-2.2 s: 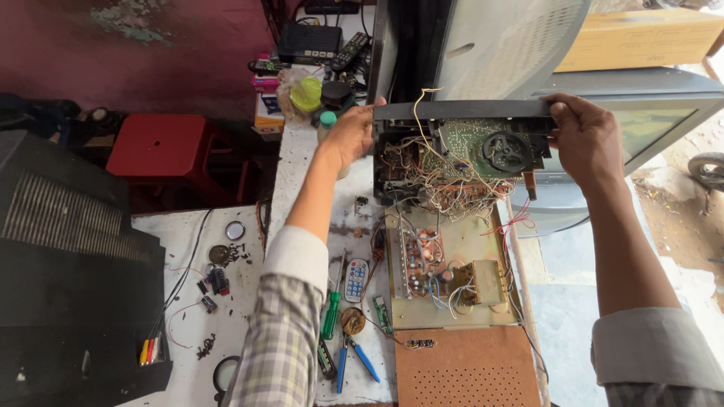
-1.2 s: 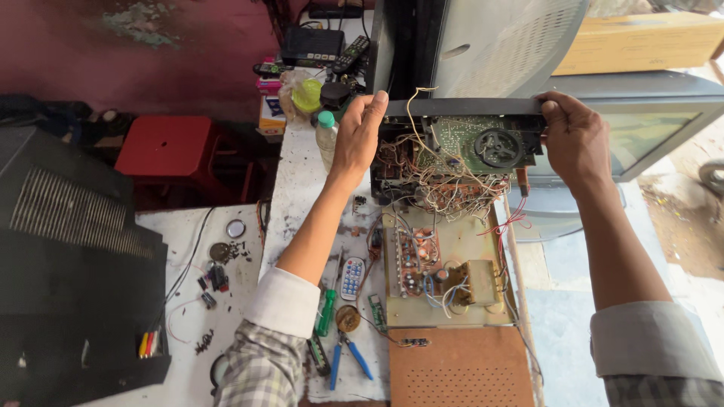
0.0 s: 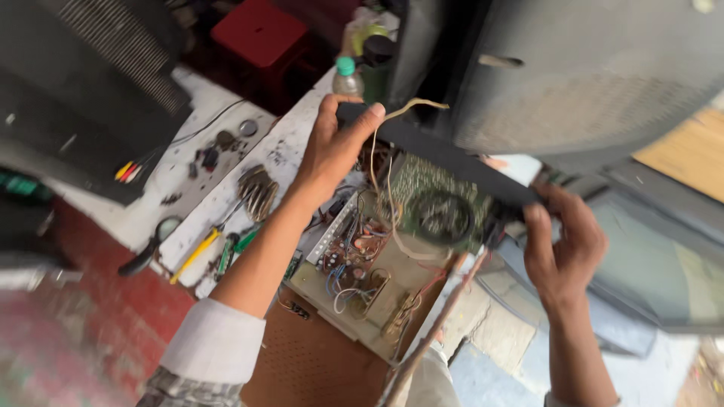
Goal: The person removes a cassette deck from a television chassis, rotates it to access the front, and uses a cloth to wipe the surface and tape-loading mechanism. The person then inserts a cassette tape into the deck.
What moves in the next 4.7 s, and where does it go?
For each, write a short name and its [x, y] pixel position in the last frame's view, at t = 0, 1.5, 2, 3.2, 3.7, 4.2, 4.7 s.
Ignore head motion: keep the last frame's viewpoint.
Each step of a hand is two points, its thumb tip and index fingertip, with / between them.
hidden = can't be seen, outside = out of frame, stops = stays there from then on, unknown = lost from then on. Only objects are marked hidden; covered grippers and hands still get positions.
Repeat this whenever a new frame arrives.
black cassette deck with exposed circuit board: [432, 187] [415, 184] [422, 174] [420, 172] stops
left hand: [378, 110]/[362, 105] [330, 121]/[327, 122] stops
right hand: [534, 200]/[539, 188] [394, 133]/[379, 135] [396, 131]/[382, 129] [394, 125]/[381, 127] [396, 121]/[384, 120] [392, 122]/[381, 125] [391, 118]/[376, 117]

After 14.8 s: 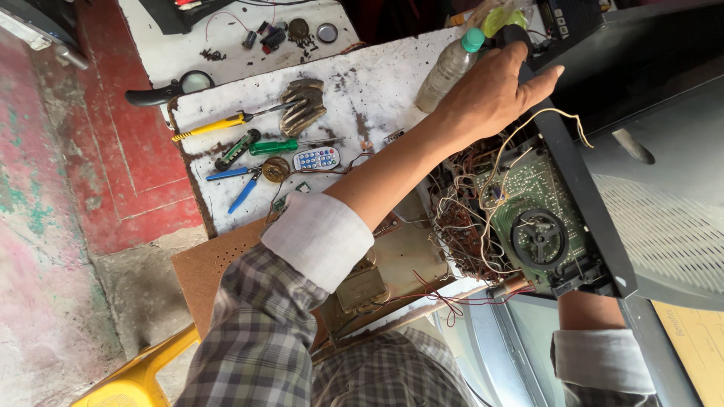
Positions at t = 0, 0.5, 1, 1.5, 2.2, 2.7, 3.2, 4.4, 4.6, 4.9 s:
black cassette deck with exposed circuit board: [537, 194] [519, 206] [488, 232] [495, 234] [486, 234] [490, 234] stops
left hand: [557, 75]/[520, 84] [540, 79]/[508, 86] [491, 100]/[495, 110] [466, 122]/[479, 124] [455, 122]/[468, 125] [463, 123]/[474, 127] [458, 123]/[471, 125] [460, 118]/[469, 128] stops

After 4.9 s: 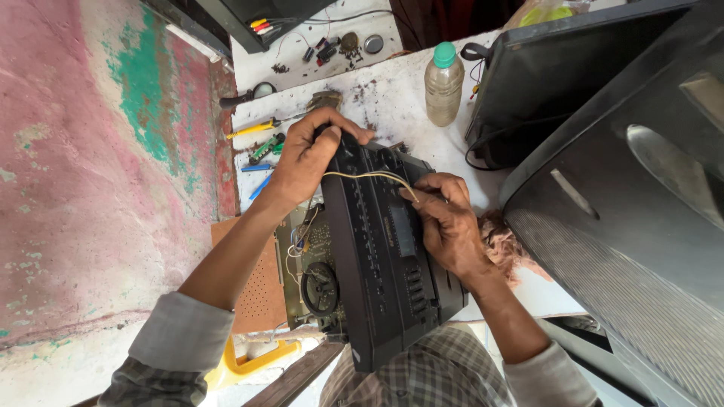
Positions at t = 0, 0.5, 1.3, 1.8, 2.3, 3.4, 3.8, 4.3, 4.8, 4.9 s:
right hand: [421, 204]/[404, 191] [405, 204]/[388, 191] [412, 183]/[400, 166] [388, 160]/[387, 141] [385, 169]/[379, 148] [435, 190]/[431, 188] [427, 196]/[422, 181] [396, 163]/[395, 145] [384, 162]/[381, 144] [387, 155]/[389, 143]

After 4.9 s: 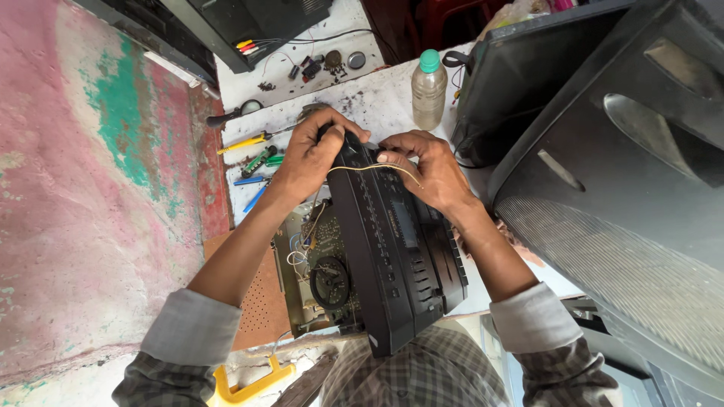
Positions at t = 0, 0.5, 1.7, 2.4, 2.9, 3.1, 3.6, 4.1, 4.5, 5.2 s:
right hand: [385, 156]/[386, 146] [443, 189]/[432, 183] [430, 199]/[439, 179] [432, 188]/[445, 171] [433, 191]/[424, 186] [456, 193]/[452, 188] [444, 199]/[437, 196] [443, 201]/[439, 194] [446, 182]/[440, 194] [438, 179]/[437, 190]

